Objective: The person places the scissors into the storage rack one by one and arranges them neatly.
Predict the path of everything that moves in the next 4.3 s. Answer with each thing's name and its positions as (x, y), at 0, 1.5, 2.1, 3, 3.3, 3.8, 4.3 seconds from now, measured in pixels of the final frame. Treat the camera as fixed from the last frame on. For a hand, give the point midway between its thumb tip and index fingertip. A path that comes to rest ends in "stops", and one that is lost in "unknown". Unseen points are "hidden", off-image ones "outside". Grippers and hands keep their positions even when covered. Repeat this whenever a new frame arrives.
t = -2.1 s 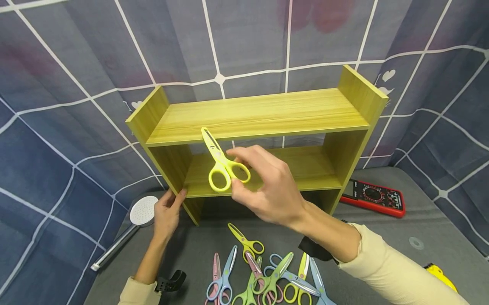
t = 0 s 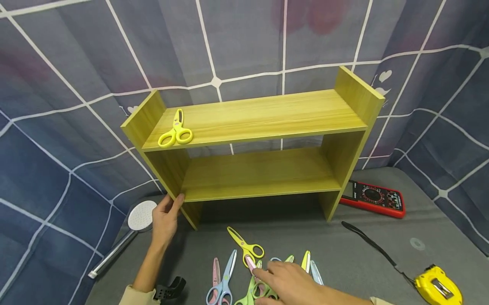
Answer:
green scissors: (270, 284) (271, 275) (267, 244) (223, 138) (220, 128) (213, 122) (213, 121)
right hand: (252, 289) (271, 295) (272, 262) (221, 143) (211, 123) (208, 121) (235, 239)

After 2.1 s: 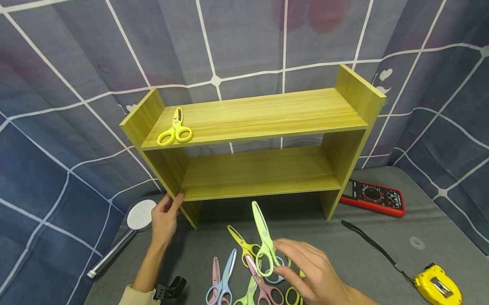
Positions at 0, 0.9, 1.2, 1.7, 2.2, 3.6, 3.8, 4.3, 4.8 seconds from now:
green scissors: (267, 243) (223, 137) (220, 127) (213, 121) stops
pink scissors: (261, 284) (261, 284) (261, 284) (261, 284) (261, 284) (265, 278) (263, 265) (280, 193) (267, 151)
right hand: (273, 261) (221, 142) (211, 121) (208, 120) (234, 239) outside (259, 292) (275, 216) (266, 168)

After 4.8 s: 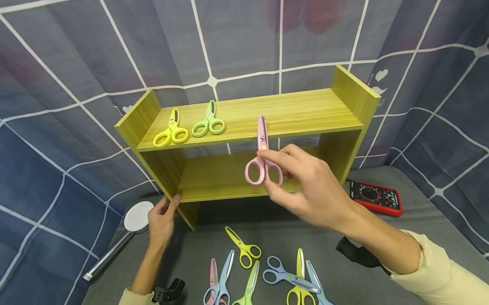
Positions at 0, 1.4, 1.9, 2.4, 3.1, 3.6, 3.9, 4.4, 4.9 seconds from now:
pink scissors: (264, 152) (244, 119) stops
blue scissors: (288, 277) (288, 277) (271, 273) (276, 264) (277, 258) (278, 244) (289, 214) (278, 158) (289, 160)
right hand: (262, 169) (243, 198) (262, 278) (264, 280) (271, 281) (274, 265) (283, 237) (294, 170) (308, 152)

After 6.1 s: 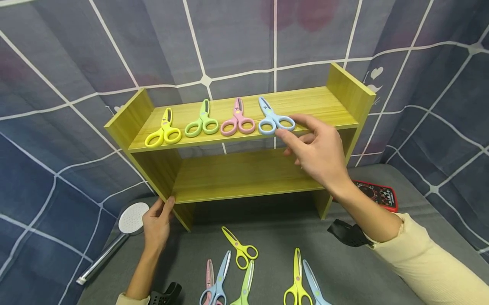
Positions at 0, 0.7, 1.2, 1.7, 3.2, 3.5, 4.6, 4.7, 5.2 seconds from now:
blue scissors: (316, 291) (316, 291) (314, 284) (317, 286) (328, 132) (319, 120) (324, 115) (322, 113) (320, 109)
right hand: (279, 125) (281, 264) outside outside (337, 150) (329, 126) (323, 132) (321, 128) (314, 127)

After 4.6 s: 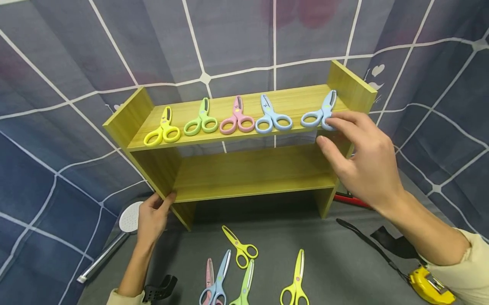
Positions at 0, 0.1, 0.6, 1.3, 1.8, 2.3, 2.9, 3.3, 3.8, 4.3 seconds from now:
yellow scissors: (297, 282) (297, 282) (297, 282) (297, 278) (297, 279) (281, 269) (230, 211) (207, 198) (194, 185) (196, 184)
right hand: (323, 130) (321, 126) (314, 125) outside outside (273, 291) (224, 224) (202, 207) (190, 195) (240, 169)

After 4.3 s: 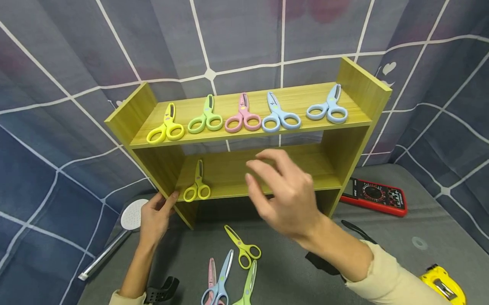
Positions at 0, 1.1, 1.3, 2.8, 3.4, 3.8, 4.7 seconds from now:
green scissors: (248, 292) (248, 292) (248, 292) (256, 291) (245, 204) (234, 197) (224, 180)
right hand: (246, 169) (301, 139) (262, 199) outside (241, 219) (233, 205) (212, 209)

